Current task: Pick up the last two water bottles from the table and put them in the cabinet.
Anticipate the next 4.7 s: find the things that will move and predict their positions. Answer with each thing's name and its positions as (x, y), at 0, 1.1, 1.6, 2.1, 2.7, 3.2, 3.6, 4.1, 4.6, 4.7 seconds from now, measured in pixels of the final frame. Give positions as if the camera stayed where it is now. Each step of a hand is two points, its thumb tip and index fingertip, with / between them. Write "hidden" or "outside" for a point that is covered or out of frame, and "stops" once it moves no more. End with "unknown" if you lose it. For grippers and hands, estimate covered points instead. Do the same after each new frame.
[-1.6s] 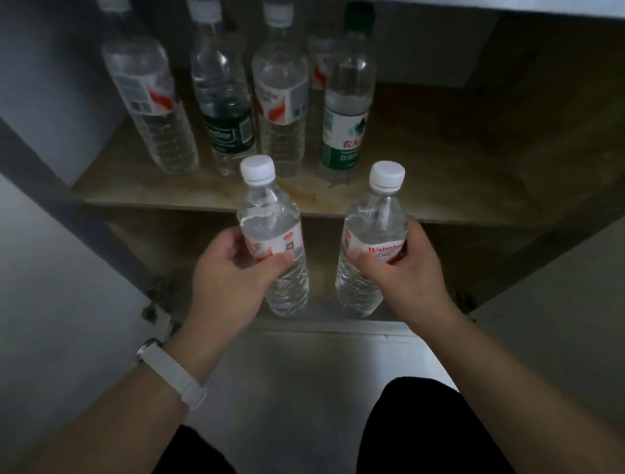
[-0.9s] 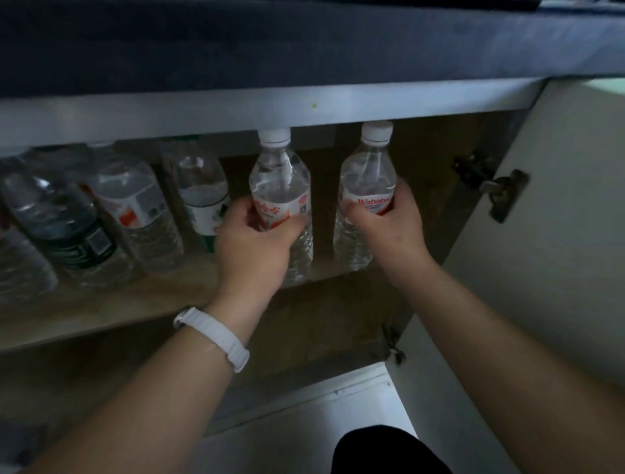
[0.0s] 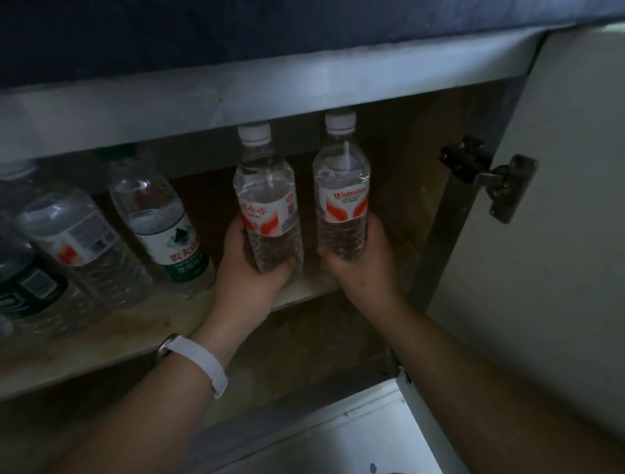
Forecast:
red-label water bottle: (268, 207) (304, 178) (310, 178) stops
red-label water bottle: (342, 193) (358, 168) stops
green-capped water bottle: (159, 223) (159, 223) (159, 223) (158, 217) (189, 210) (247, 185) (250, 182) (250, 178) (250, 189) (250, 189)
red-label water bottle: (78, 239) (78, 239) (78, 239) (73, 234) (105, 223) (174, 199) (188, 195) (188, 192) (185, 200) (185, 200)
left hand: (302, 256)/(257, 208) (329, 218)/(290, 205) (228, 279)/(208, 256) (118, 275)/(61, 251) (135, 247)/(77, 246) (202, 220)/(158, 216) (221, 222)/(169, 211) (217, 233)/(179, 214) (70, 307)/(7, 285) (43, 303)/outside
right hand: (316, 247)/(345, 207) (336, 213)/(363, 184) (304, 239)/(332, 209) (168, 269)/(196, 220) (184, 263)/(206, 226) (233, 227)/(258, 201) (238, 222)/(263, 199) (240, 231)/(265, 198) (197, 275)/(213, 233) (163, 282)/(170, 242)

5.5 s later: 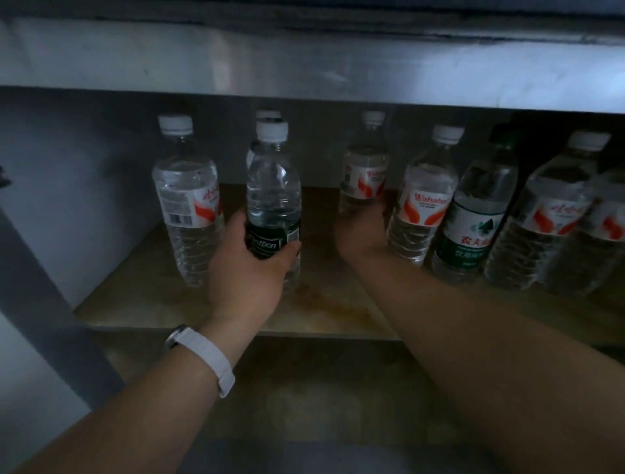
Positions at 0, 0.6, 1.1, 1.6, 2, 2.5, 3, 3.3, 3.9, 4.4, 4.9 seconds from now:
dark-green-label water bottle: (272, 205) (280, 201) (292, 197) (304, 197) (289, 203) stops
red-label water bottle: (364, 176) (332, 185) (355, 198) (358, 191) (360, 194) (341, 201) stops
red-label water bottle: (188, 202) (188, 202) (188, 202) (188, 202) (188, 202) (194, 200) (193, 199) (190, 198) (152, 198) (151, 196) (141, 193)
red-label water bottle: (254, 156) (254, 156) (254, 156) (254, 156) (254, 156) (254, 156) (263, 196) (251, 198) (212, 200) (222, 193) (224, 193)
left hand: (296, 241)/(271, 209) (300, 234)/(270, 196) (308, 230)/(282, 199) (318, 229)/(291, 197) (272, 233)/(251, 205) (218, 235)/(190, 223) (218, 237)/(195, 219) (217, 237)/(195, 219) (183, 227)/(167, 221) (186, 224)/(169, 214) (186, 223)/(175, 207)
right hand: (346, 213)/(384, 193) (315, 227)/(342, 210) (331, 238)/(360, 221) (332, 231)/(363, 215) (324, 250)/(368, 204) (225, 200)/(241, 141) (227, 148)/(248, 113) (226, 158)/(225, 120) (192, 174)/(199, 106) (197, 205)/(240, 152) (200, 217)/(246, 185)

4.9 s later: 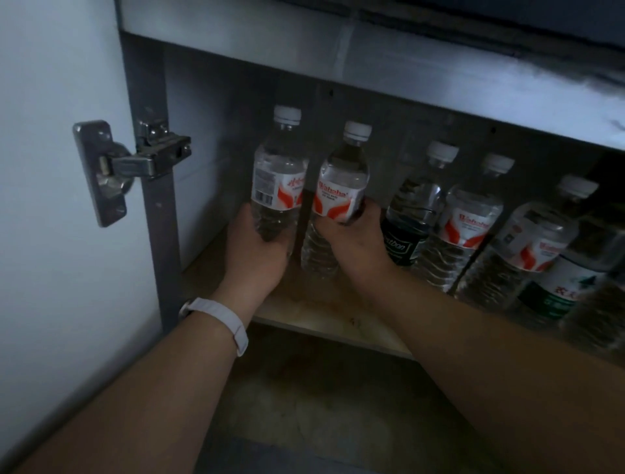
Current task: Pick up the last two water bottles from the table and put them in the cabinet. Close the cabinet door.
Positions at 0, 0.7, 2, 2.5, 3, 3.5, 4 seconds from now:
red-label water bottle: (277, 184) (280, 185) (330, 198) (330, 198) hidden hidden hidden
red-label water bottle: (337, 198) (341, 197) (387, 211) (387, 211) hidden hidden hidden
pale cabinet door: (63, 244) (63, 244) (63, 244) (63, 244) (63, 244) (63, 244) outside
left hand: (292, 219)/(289, 202) (294, 231)/(256, 203) (325, 301)/(310, 253) (448, 473)/(401, 391) unknown
right hand: (309, 217)/(349, 194) (305, 245)/(346, 221) (349, 328)/(351, 284) (530, 468)/(479, 405) unknown

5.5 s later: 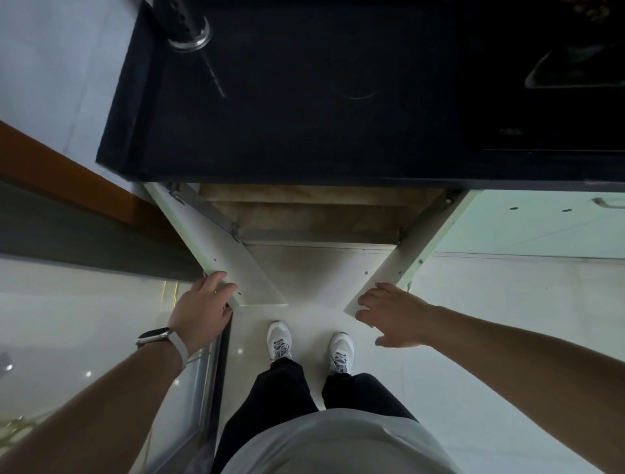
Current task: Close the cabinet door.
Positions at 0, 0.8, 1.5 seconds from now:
pale cabinet door: (210, 249) (223, 214) (220, 203)
pale cabinet door: (415, 249) (397, 214) (390, 198)
left hand: (221, 314)/(227, 294) (287, 233)/(267, 186) (286, 192)/(284, 156)
right hand: (374, 343)/(364, 319) (315, 234)/(321, 178) (320, 190)/(322, 154)

